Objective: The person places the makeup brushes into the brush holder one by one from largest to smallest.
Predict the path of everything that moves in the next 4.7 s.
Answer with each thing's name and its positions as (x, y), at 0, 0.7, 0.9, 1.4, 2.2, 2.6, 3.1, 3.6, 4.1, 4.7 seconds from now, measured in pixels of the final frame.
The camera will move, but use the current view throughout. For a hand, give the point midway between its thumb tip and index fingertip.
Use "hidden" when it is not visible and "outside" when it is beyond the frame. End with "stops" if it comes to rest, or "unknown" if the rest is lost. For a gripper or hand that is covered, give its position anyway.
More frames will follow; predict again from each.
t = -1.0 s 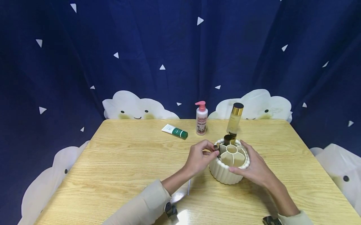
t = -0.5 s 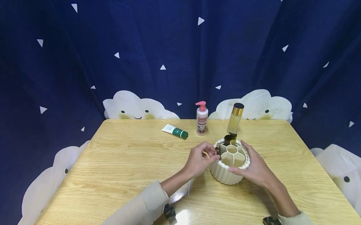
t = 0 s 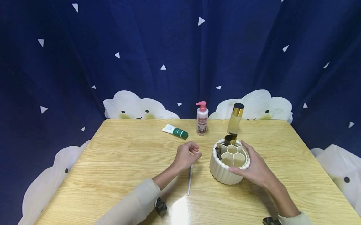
thin lavender makeup brush: (190, 178) (190, 178) (191, 176) (188, 175) (193, 169) (198, 165) (207, 152) (212, 145) (215, 151) (219, 155)
left hand: (202, 151) (193, 163) (191, 165) (192, 164) (195, 156) (199, 148) (204, 137) (206, 135) (213, 146) (219, 153)

